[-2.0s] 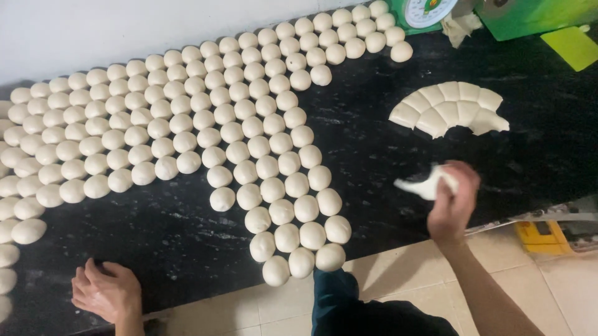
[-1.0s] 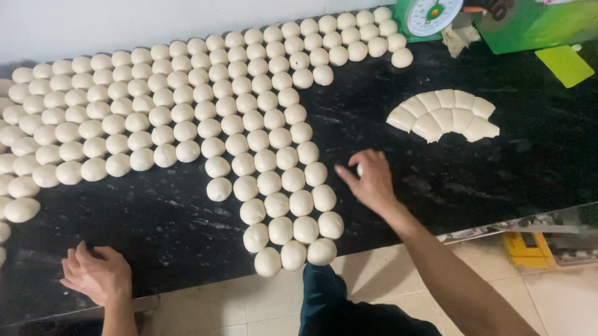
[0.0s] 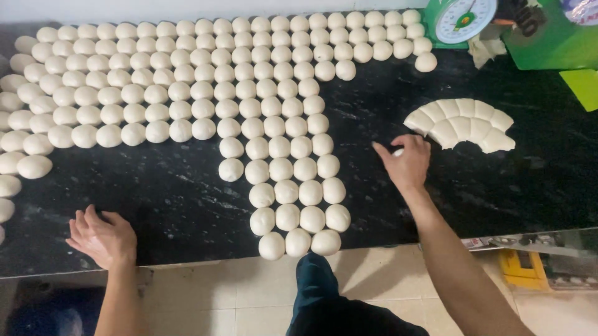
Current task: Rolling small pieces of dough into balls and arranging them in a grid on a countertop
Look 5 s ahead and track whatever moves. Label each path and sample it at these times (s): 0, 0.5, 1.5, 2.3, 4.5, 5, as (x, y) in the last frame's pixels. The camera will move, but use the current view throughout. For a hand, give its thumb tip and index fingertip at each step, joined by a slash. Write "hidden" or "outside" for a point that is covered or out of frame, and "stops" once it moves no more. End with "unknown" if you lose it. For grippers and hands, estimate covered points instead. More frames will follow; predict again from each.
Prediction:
dough piece: (400, 152) (411, 150) (422, 145) (220, 147) hidden hidden
dough piece: hidden hidden hidden hidden (485, 126) (512, 121)
left hand: (106, 216)/(93, 210) (104, 215)/(92, 210) (104, 215)/(91, 209) (104, 214)/(86, 208) (363, 120)/(367, 99) (485, 134)/(486, 106)
right hand: (378, 148)/(393, 148) (389, 143)/(400, 148) (404, 142)/(413, 144) (220, 161)/(210, 135) (471, 124)/(476, 125) (506, 123)/(514, 115)

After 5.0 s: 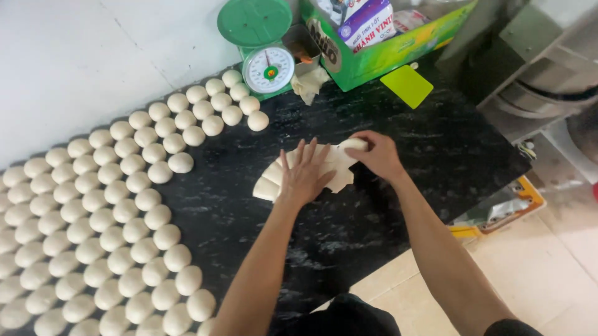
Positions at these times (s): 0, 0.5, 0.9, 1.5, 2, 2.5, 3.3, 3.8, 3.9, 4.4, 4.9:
dough piece: (354, 146) (410, 133) stops
dough piece: hidden hidden (348, 178) (403, 187) stops
dough piece: hidden hidden hidden hidden (319, 151) (387, 138) (377, 151) stops
dough piece: hidden hidden hidden hidden hidden (327, 174) (369, 210) (364, 209) stops
dough piece: hidden hidden hidden hidden hidden hidden hidden (302, 153) (304, 156) (359, 133) (363, 131)
left hand: (332, 172)/(324, 144) (326, 170)/(325, 148) (324, 167)/(325, 146) (328, 170)/(299, 142) (333, 173)/(300, 140) (319, 164)/(302, 142) (309, 167)/(296, 143) (319, 175)/(283, 148) (320, 176)/(284, 147) (316, 172)/(277, 147) (316, 177)/(267, 155)
right hand: (350, 149)/(356, 137) (360, 169)/(366, 148) (346, 186)/(351, 171) (346, 159)/(347, 144) (321, 162)/(320, 145) (381, 139)/(382, 119) (381, 208)/(368, 196) (305, 157)/(300, 144) (309, 157)/(304, 146) (359, 139)/(352, 126) (291, 165)/(286, 152)

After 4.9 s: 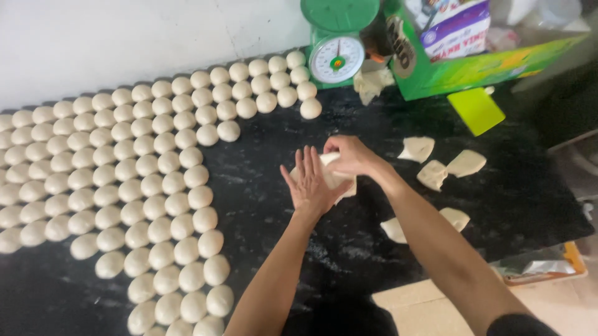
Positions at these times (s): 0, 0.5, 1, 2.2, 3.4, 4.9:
dough piece: (329, 160) (416, 98) (382, 136) stops
dough piece: hidden (345, 179) (340, 183) (395, 179) stops
dough piece: hidden hidden hidden hidden (378, 144) (261, 271)
left hand: (352, 184)/(310, 148) (351, 187)/(309, 150) (345, 204)/(316, 152) (318, 168)/(310, 148) (315, 185)/(292, 155) (38, 293)/(2, 285)
right hand: (330, 165)/(328, 150) (425, 98)/(426, 92) (340, 196)/(334, 168) (357, 217)/(360, 204) (383, 138)/(380, 122) (249, 260)/(256, 257)

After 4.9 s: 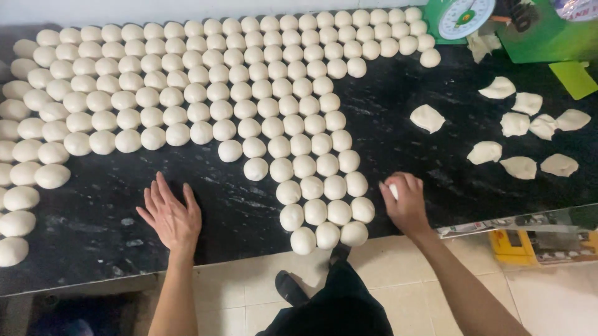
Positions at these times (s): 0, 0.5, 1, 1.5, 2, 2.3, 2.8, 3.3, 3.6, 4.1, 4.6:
dough piece: (394, 191) (389, 185) (384, 190) (383, 188) (390, 184) (394, 150) (398, 156) (246, 155) (200, 153) stops
dough piece: (427, 118) (427, 118) (427, 118) (427, 118) (427, 118) (427, 118) (427, 118) (427, 118) (427, 118) (422, 112) (405, 184)
right hand: (382, 181)/(389, 179) (380, 177)/(386, 174) (375, 182)/(381, 180) (375, 182)/(381, 179) (378, 178)/(385, 174) (383, 145)/(392, 148) (389, 152)/(398, 147) (251, 168)/(247, 143) (209, 158)/(198, 138) (415, 108)/(423, 103) (404, 176)/(408, 172)

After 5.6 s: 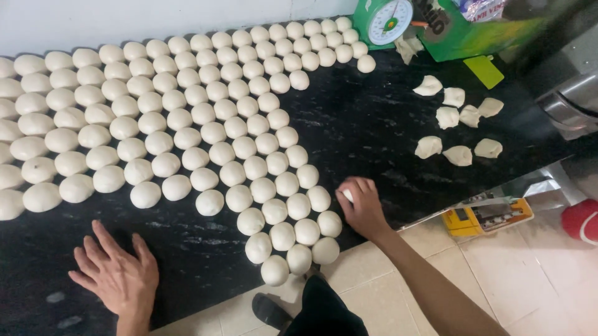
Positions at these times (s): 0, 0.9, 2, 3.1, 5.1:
dough piece: (428, 147) (428, 147) (428, 147) (428, 147) (359, 171)
dough piece: (349, 195) (354, 156) (355, 179) (212, 229) hidden
right hand: (338, 193)/(345, 187) (340, 153)/(350, 154) (344, 173)/(352, 171) (220, 240)/(199, 212) (343, 168)/(354, 170)

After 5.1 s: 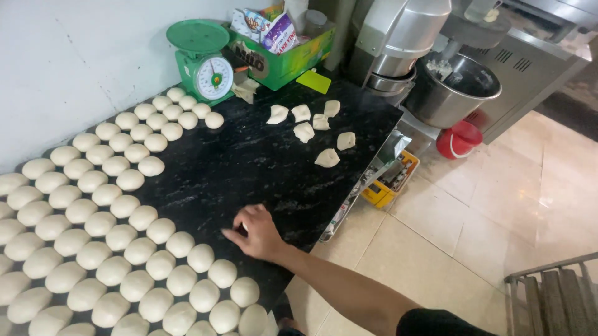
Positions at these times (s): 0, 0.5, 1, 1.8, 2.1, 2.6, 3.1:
dough piece: (245, 227) (249, 213) (255, 206) (277, 222) (260, 208) outside outside
right hand: (233, 229)/(244, 225) (234, 220)/(248, 215) (240, 214)/(254, 208) (264, 225)/(269, 219) (248, 214)/(256, 203) outside/(169, 332) (188, 320)/(174, 303)

